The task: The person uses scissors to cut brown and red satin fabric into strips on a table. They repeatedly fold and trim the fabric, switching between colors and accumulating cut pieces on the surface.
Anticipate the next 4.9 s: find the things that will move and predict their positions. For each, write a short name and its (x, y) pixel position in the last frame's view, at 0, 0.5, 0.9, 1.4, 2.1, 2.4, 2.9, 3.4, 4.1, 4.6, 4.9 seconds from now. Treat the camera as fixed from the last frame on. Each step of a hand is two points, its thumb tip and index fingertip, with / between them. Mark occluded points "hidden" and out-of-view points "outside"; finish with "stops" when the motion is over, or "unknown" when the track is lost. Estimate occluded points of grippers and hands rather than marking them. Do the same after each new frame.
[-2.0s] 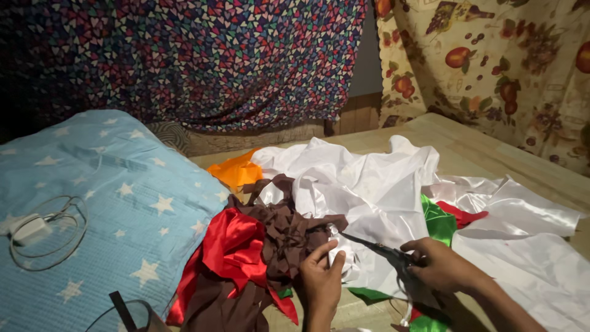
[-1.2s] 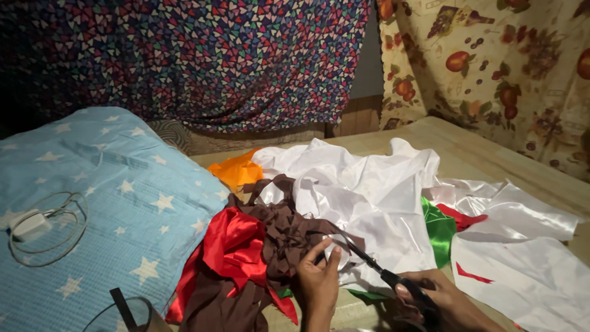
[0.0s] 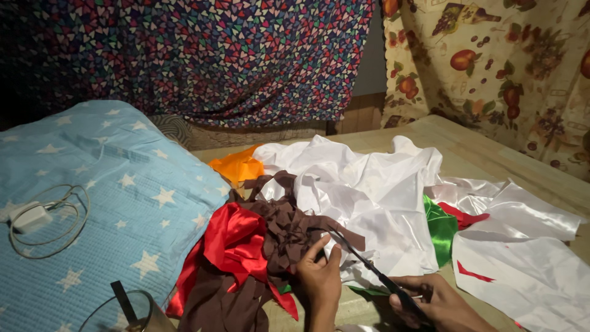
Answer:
black-handled scissors: (383, 279) (394, 274) (398, 271) (401, 268) (386, 253) (350, 234) (343, 227) (366, 258) (374, 267) (365, 275) (356, 277)
small round white satin piece: (334, 248) (337, 250) (338, 251) (341, 252) (330, 247) (329, 244) (336, 248) (317, 239) (315, 239) (307, 237) (306, 236)
left hand: (338, 248)/(329, 238) (342, 249)/(333, 237) (344, 250)/(335, 237) (347, 254)/(340, 240) (332, 245)/(320, 233) (332, 245)/(315, 232) (342, 254)/(333, 239) (323, 238)/(320, 237) (325, 239)/(322, 237) (311, 235)/(310, 234) (312, 234)/(312, 234)
right hand: (395, 299)/(390, 284) (408, 292)/(393, 286) (413, 289)/(401, 277) (414, 285)/(402, 275) (387, 268)/(386, 260) (346, 253)/(348, 244) (362, 248)/(349, 231) (369, 270)/(364, 268) (380, 280)/(376, 281) (373, 289)/(371, 295) (353, 291)/(356, 293)

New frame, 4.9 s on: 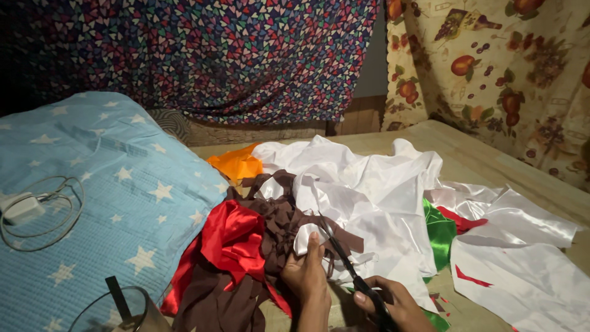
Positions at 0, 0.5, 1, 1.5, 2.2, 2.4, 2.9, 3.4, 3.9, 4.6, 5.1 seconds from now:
black-handled scissors: (358, 281) (357, 286) (368, 284) (374, 278) (386, 277) (389, 276) (397, 279) (394, 281) (395, 282) (393, 262) (390, 263)
small round white satin piece: (308, 238) (306, 239) (311, 239) (313, 238) (323, 240) (328, 245) (331, 248) (333, 250) (336, 253) (332, 249) (346, 260)
left hand: (314, 236)/(313, 236) (313, 237)/(311, 235) (319, 236)/(316, 236) (322, 239)/(315, 235) (332, 243)/(328, 240) (337, 248)/(335, 245) (339, 250)/(337, 247) (335, 247)/(338, 246) (340, 248)/(342, 247) (318, 239)/(334, 243) (343, 251)/(347, 247)
right hand: (355, 295)/(357, 297) (345, 298)/(354, 294) (357, 293)/(372, 280) (371, 296)/(384, 281) (390, 291)/(400, 274) (394, 290)/(398, 275) (404, 296)/(403, 277) (403, 292)/(408, 281) (405, 297)/(402, 292) (391, 293)/(401, 268) (366, 280)/(367, 252)

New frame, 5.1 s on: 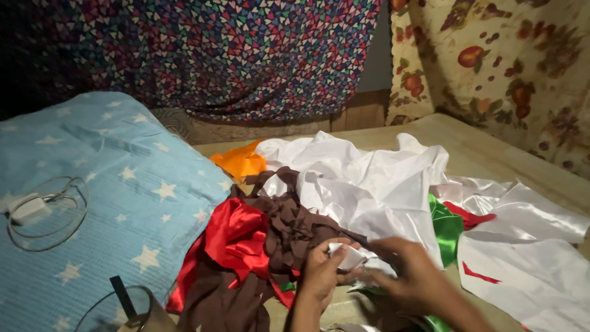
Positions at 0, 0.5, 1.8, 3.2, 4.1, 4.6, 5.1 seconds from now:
black-handled scissors: (392, 258) (415, 272) (415, 272) (394, 258) (378, 274) (371, 277) (373, 279)
small round white satin piece: (347, 256) (344, 250) (343, 253) (321, 246) stops
left hand: (344, 247)/(348, 243) (339, 241)/(348, 245) (335, 239)/(340, 241) (334, 246)/(317, 232) (327, 241)/(310, 233) stops
right hand: (367, 276)/(368, 248) (361, 246)/(359, 245) (360, 254)/(359, 248) (405, 278)/(404, 269) (386, 285)/(389, 300) (376, 289)/(375, 303) (380, 290)/(378, 288)

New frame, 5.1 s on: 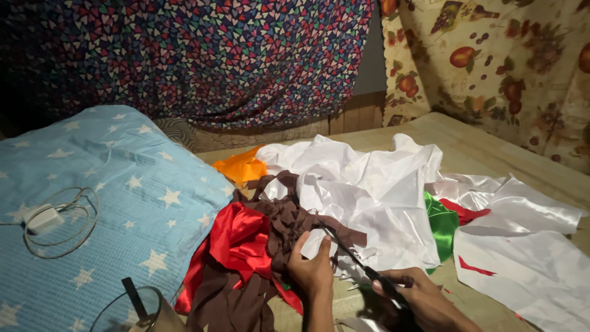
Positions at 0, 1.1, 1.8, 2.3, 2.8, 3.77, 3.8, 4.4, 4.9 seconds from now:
black-handled scissors: (371, 273) (384, 271) (391, 270) (386, 273) (383, 273) (389, 267) (389, 267) (378, 239) (360, 234)
small round white satin piece: (318, 243) (326, 246) (327, 247) (330, 248) (330, 247) (336, 251) (337, 251) (342, 254) (344, 255)
left hand: (327, 237)/(309, 233) (341, 245)/(322, 232) (341, 246)/(324, 231) (345, 247)/(326, 231) (344, 246)/(327, 230) (350, 253)/(335, 234) (350, 253)/(335, 234) (356, 267)/(346, 234) (362, 274)/(353, 237)
right hand: (377, 283)/(376, 282) (392, 284)/(385, 286) (399, 281)/(402, 294) (396, 286)/(388, 290) (387, 288)/(378, 283) (393, 280)/(389, 279) (394, 280)/(390, 278) (377, 247)/(370, 239) (357, 251)/(358, 240)

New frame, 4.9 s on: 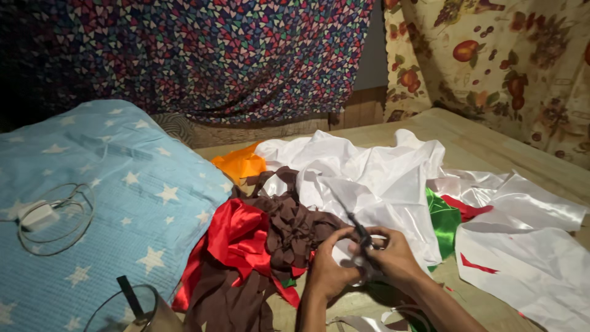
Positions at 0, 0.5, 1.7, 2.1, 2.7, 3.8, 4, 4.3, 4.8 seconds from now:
black-handled scissors: (361, 231) (370, 230) (369, 267) (368, 267) (378, 267) (384, 259) (384, 263) (388, 259) (388, 265)
small round white satin piece: (345, 253) (348, 248) (322, 242) (323, 241) (324, 241) (331, 246) stops
left hand: (364, 273)/(355, 234) (339, 243)/(329, 238) (336, 242)/(321, 232) (338, 239)/(322, 229) (337, 243)/(322, 229) (340, 245)/(328, 233) (343, 243)/(324, 243) (347, 249)/(337, 233) (343, 248)/(333, 232)
right hand: (358, 249)/(360, 237) (371, 247)/(371, 237) (372, 278)/(375, 290) (369, 278)/(380, 295) (378, 278)/(377, 288) (384, 274)/(383, 273) (381, 278)/(385, 276) (384, 273)/(384, 267) (392, 279)/(392, 289)

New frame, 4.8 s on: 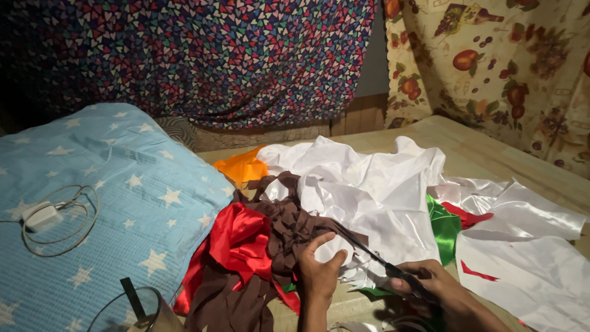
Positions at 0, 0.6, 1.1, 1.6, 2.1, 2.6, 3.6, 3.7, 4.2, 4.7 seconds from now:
black-handled scissors: (390, 269) (391, 273) (392, 268) (391, 274) (398, 270) (396, 253) (386, 259) stops
small round white satin piece: (334, 250) (333, 249) (335, 251) (334, 252) (336, 255) (337, 254) (478, 197) stops
left hand: (345, 252)/(335, 235) (344, 252)/(333, 237) (342, 254)/(335, 241) (342, 247)/(328, 244) (347, 251)/(325, 239) (341, 248)/(331, 241) (338, 243)/(339, 241) (319, 239)/(322, 237) (322, 247)/(316, 238) (311, 241)/(293, 231)
right hand: (393, 283)/(393, 293) (392, 291)/(387, 288) (389, 283)/(391, 284) (390, 289)/(391, 287) (400, 291)/(400, 273) (394, 282)/(398, 270) (477, 205)/(494, 202) (451, 213)/(455, 207) (334, 251)/(332, 243) (341, 275)/(358, 270)

